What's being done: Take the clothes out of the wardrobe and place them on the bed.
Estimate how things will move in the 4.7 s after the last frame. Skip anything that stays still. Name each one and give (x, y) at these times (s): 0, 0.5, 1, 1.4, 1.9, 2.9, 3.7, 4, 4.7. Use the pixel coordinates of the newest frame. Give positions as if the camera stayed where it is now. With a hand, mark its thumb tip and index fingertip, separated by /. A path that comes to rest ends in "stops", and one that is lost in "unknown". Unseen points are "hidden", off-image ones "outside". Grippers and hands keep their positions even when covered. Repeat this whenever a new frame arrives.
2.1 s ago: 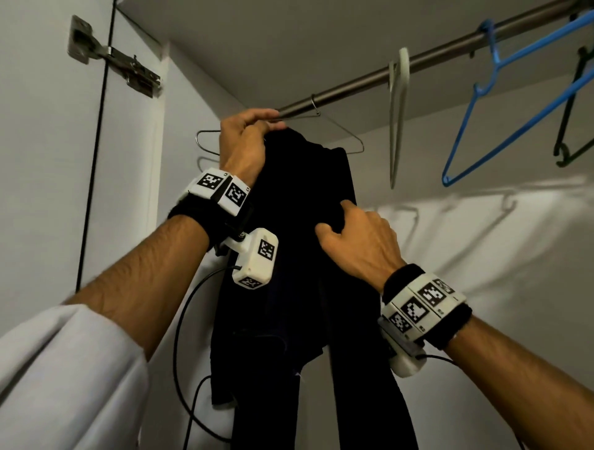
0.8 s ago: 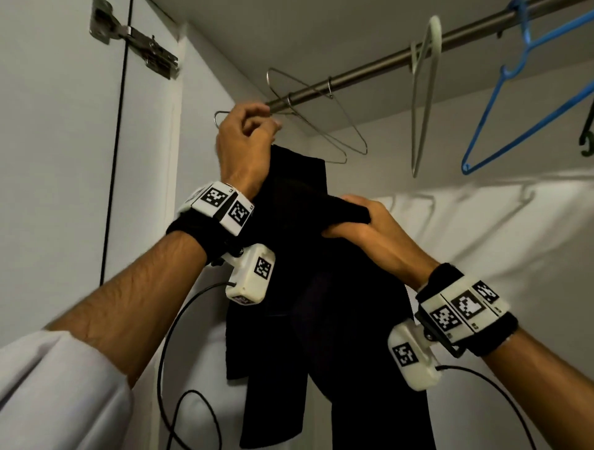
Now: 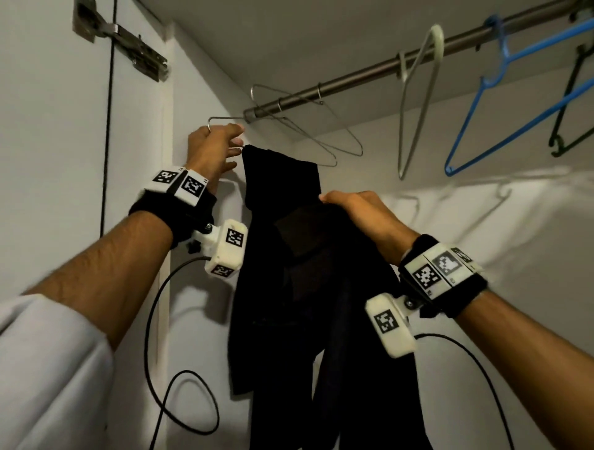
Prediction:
black trousers: (325, 306) (314, 273) (289, 278) (300, 288) (301, 303) (304, 295) (302, 295) (303, 294) (299, 289)
thin wire hanger: (277, 139) (278, 132) (283, 135) (293, 141) stops
left hand: (241, 126)/(239, 132) (255, 129)/(246, 91) (259, 128)/(273, 117) (267, 130)/(270, 118) (257, 140)/(268, 128) (269, 144)/(271, 135) (269, 143)/(270, 139) (268, 146)/(270, 139) (264, 139)/(268, 142)
right hand: (321, 195)/(318, 213) (308, 164)/(311, 179) (277, 173)/(284, 186) (306, 206)/(326, 224) (314, 252)/(339, 271) (283, 168)/(287, 182) (309, 230)/(315, 249) (302, 191)/(308, 207) (300, 200)/(315, 221)

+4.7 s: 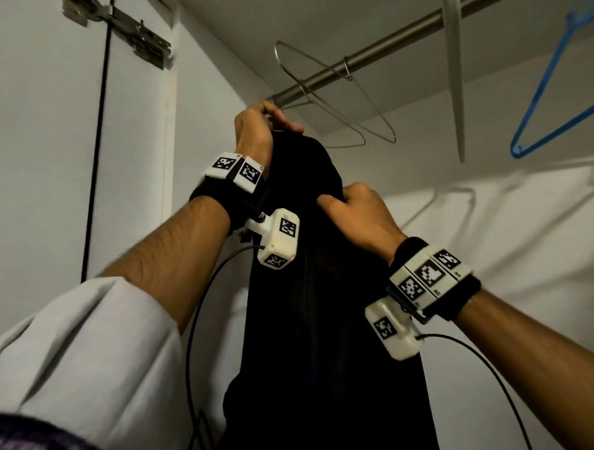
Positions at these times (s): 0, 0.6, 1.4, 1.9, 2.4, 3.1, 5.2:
black trousers: (320, 302) (326, 303) (329, 302) (350, 297) (370, 301) (437, 326) hidden
left hand: (278, 125)/(281, 128) (279, 139)/(285, 131) (276, 126)/(292, 126) (269, 130)/(286, 119) (270, 124)/(289, 121) (260, 127)/(281, 114) unknown
right hand: (321, 194)/(339, 218) (297, 177)/(313, 181) (329, 234)/(353, 247) (360, 261)/(394, 282) (380, 294)/(424, 319) (465, 335)/(494, 348) unknown

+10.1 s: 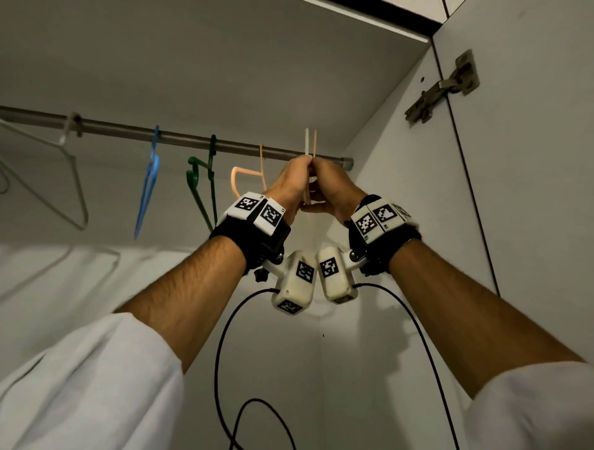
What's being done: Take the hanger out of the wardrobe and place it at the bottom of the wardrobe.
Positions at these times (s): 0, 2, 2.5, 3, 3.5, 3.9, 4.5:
white plastic hanger: (307, 176) outside outside stops
peach plastic hanger: (314, 174) outside outside stops
peach plastic hanger: (250, 179) (250, 179) (250, 179) (250, 179) (244, 191) (233, 192) (246, 250)
dark green plastic hanger: (202, 186) (202, 186) (202, 186) (202, 186) (210, 190) (219, 172) (222, 248)
left hand: (309, 155)/(330, 171) outside outside (184, 220)/(199, 232) (216, 141)/(215, 178) (228, 143)/(249, 166) (252, 232)/(272, 259)
right hand: (309, 160)/(291, 177) outside outside (266, 217)/(263, 234) (230, 158)/(241, 174) (220, 155)/(204, 162) (258, 245)/(230, 249)

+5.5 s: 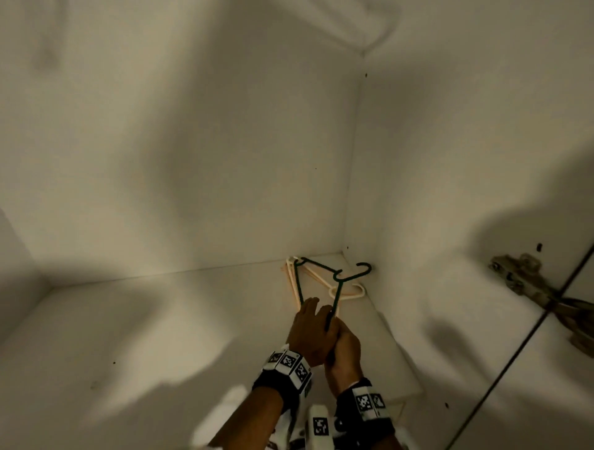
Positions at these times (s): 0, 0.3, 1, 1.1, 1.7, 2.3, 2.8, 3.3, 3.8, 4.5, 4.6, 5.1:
peach plastic hanger: (317, 297) (320, 299) hidden hidden hidden hidden hidden hidden hidden hidden hidden (332, 297)
dark green plastic hanger: (318, 292) (320, 294) (317, 307) stops
blue plastic hanger: outside outside outside outside outside outside outside outside outside (288, 205) (299, 239) (310, 297)
pale grey plastic hanger: outside outside outside outside outside hidden hidden outside outside (283, 188) (298, 226) (320, 294)
left hand: (339, 314)/(329, 307) (328, 323)/(324, 310) (102, 6)/(130, 18) outside unknown
right hand: (330, 323)/(321, 319) (338, 331)/(341, 321) outside/(185, 3) outside unknown

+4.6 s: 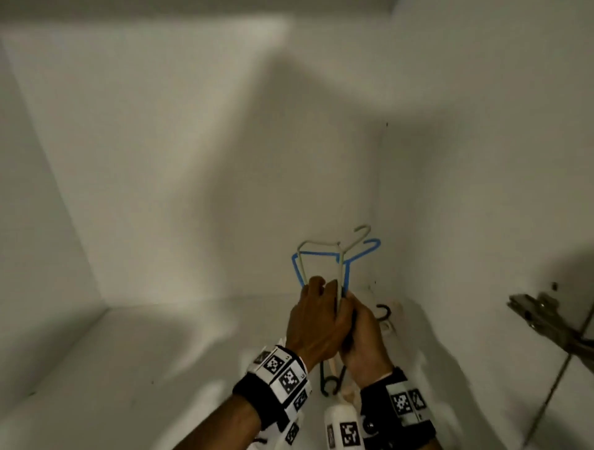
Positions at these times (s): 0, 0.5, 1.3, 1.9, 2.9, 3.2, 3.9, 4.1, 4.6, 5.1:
blue plastic hanger: (325, 276) (334, 336) (319, 326) stops
pale grey plastic hanger: (322, 264) (348, 331) (334, 331) stops
thin wire hanger: outside outside outside outside outside outside (93, 64) (228, 194) (345, 325) (351, 323)
thin wire hanger: outside outside outside outside outside outside (87, 66) (225, 196) (342, 326) (347, 324)
left hand: (348, 297)/(342, 302) (367, 373)/(358, 373) (322, 348)/(322, 332) (28, 119)/(50, 121) outside outside (75, 67)/(113, 73) (241, 222)/(252, 221) (361, 348)/(357, 336) (363, 370)/(354, 348)
right hand: (347, 295)/(327, 289) (363, 364)/(358, 361) (344, 343)/(339, 350) (65, 108)/(61, 119) outside outside (81, 68)/(41, 70) (245, 217)/(228, 213) (352, 346)/(338, 346) (380, 378)/(371, 375)

